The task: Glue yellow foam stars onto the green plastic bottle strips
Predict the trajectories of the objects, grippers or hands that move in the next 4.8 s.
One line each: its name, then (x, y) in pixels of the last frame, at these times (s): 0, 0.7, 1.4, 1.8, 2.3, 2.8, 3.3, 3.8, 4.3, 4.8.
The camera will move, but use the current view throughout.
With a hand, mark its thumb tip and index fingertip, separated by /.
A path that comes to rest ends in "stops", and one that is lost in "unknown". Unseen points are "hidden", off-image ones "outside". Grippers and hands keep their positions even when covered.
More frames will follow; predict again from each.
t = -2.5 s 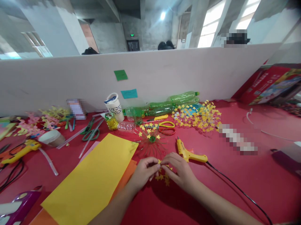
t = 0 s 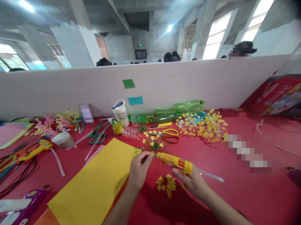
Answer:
yellow hot glue gun: (178, 162) (176, 163) (176, 164) (176, 164) (176, 164) (184, 161) (185, 163) stops
yellow foam star: (153, 154) (152, 153) (152, 154) (152, 153) (152, 154) (153, 154) (159, 160) (160, 165) (159, 146) (156, 149)
left hand: (152, 155)/(153, 158) (152, 156)/(153, 159) (152, 156)/(153, 159) (152, 155)/(153, 159) (151, 156)/(152, 159) (151, 157)/(153, 159) (159, 162)/(160, 168) (158, 167)/(158, 172) (150, 153)/(151, 148) (154, 156)/(154, 149)
right hand: (173, 169)/(169, 170) (173, 170)/(171, 173) (172, 170)/(170, 173) (173, 170)/(170, 173) (173, 171)/(171, 174) (181, 165)/(182, 165) (194, 164)/(189, 159) (165, 167)/(162, 169) (163, 148)/(161, 150) (159, 149)/(158, 151)

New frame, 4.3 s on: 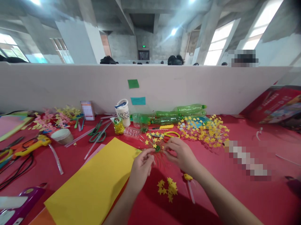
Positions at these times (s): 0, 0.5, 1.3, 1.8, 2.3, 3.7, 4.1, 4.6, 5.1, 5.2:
yellow foam star: (163, 148) (160, 151) (158, 152) (158, 152) (158, 152) (158, 150) (157, 149) (157, 149) hidden hidden
left hand: (154, 155)/(155, 150) (157, 158)/(157, 151) (158, 159)/(158, 152) (158, 159)/(157, 151) (158, 159)/(159, 152) (157, 158)/(156, 150) (156, 157)/(155, 149) (144, 152)/(146, 149) (150, 156)/(151, 155) (152, 157)/(153, 156)
right hand: (167, 151)/(165, 153) (162, 151)/(162, 153) (163, 151)/(162, 152) (163, 150)/(162, 152) (162, 151)/(162, 153) (163, 146)/(165, 146) (168, 144)/(167, 144) (165, 149)/(164, 145) (169, 146)/(164, 144) (170, 146)/(164, 142)

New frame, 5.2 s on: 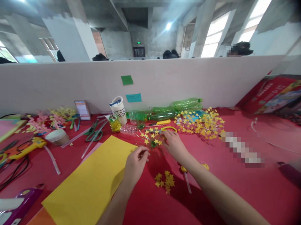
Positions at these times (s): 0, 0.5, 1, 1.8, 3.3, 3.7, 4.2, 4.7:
yellow hot glue gun: (185, 167) (185, 167) (185, 167) (185, 167) (185, 167) (185, 167) (185, 162) (180, 158)
yellow foam star: hidden hidden hidden (164, 166) (164, 162) (165, 163) (159, 157) (154, 153)
left hand: (148, 152)/(149, 151) (155, 158)/(158, 157) (157, 159)/(159, 160) (163, 168)/(166, 168) (163, 162)/(165, 167) (163, 164)/(164, 169) (157, 159)/(158, 164) (152, 155)/(153, 160)
right hand: (166, 140)/(160, 136) (161, 180)/(163, 180) (161, 177)/(160, 178) (169, 167)/(166, 166) (170, 163)/(166, 158) (174, 157)/(171, 157) (197, 168)/(190, 160) (177, 166)/(175, 159)

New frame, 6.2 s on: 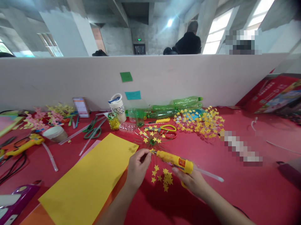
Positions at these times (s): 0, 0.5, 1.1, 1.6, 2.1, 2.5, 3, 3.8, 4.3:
yellow hot glue gun: (178, 161) (178, 161) (180, 164) (181, 155) stops
left hand: (151, 153)/(152, 156) (150, 153)/(152, 156) (151, 155)/(153, 156) (152, 153)/(153, 158) (154, 158)/(153, 164) (153, 156)/(151, 162) (151, 155)/(150, 161) (155, 154)/(154, 145) (155, 155)/(155, 146)
right hand: (173, 168)/(170, 168) (174, 169)/(172, 171) (175, 167)/(178, 168) (192, 162)/(186, 156) (162, 160)/(159, 160) (160, 159)/(158, 159) (158, 157)/(156, 157) (157, 148)/(156, 148) (158, 147)/(157, 148)

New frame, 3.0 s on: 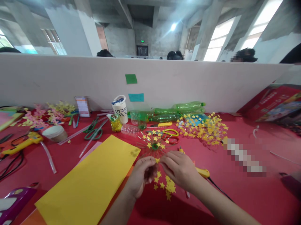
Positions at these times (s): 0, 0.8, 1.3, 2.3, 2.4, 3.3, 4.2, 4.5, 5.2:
yellow foam star: (158, 161) (158, 152) (157, 152) (155, 152) (155, 152) (155, 149) (160, 146) stops
left hand: (156, 161)/(154, 168) (159, 160)/(158, 151) (159, 161)/(158, 151) (159, 159)/(158, 151) (158, 159)/(158, 150) (152, 157)/(151, 151) (134, 146)/(131, 143) (135, 147)/(133, 144) (130, 150)/(127, 148)
right hand: (163, 164)/(160, 163) (161, 154)/(160, 154) (161, 153)/(161, 154) (160, 159)/(155, 152) (160, 159)/(155, 152) (177, 140)/(173, 137) (178, 149)/(171, 148) (179, 148)/(173, 144) (176, 146)/(170, 144)

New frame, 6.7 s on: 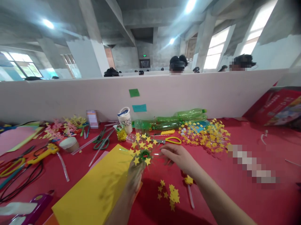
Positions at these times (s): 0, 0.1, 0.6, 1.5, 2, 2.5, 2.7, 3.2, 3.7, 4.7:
green bottle top with star-tipped strips: (145, 156) (144, 155) (148, 158) (151, 159) (152, 159) (153, 160) (152, 160) (151, 160) (153, 162) (148, 159)
yellow foam star: (148, 161) (145, 158) (142, 157) (147, 163) (148, 164) (149, 162) (145, 160) (146, 162) (147, 162) (144, 162)
left hand: (144, 160)/(142, 158) (143, 159)/(141, 159) (149, 162)/(148, 158) (153, 165)/(151, 165) (153, 164)/(152, 160) (155, 164)/(154, 157) (154, 164)/(153, 157) (155, 163)/(152, 158) (155, 164)/(154, 157) (150, 162)/(149, 160)
right hand: (163, 150)/(161, 151) (167, 148)/(164, 146) (165, 163)/(161, 165) (161, 160)/(157, 160) (162, 161)/(156, 158) (163, 163)/(157, 159) (163, 169)/(160, 158) (161, 167)/(159, 169) (162, 163)/(160, 166) (165, 175)/(159, 177)

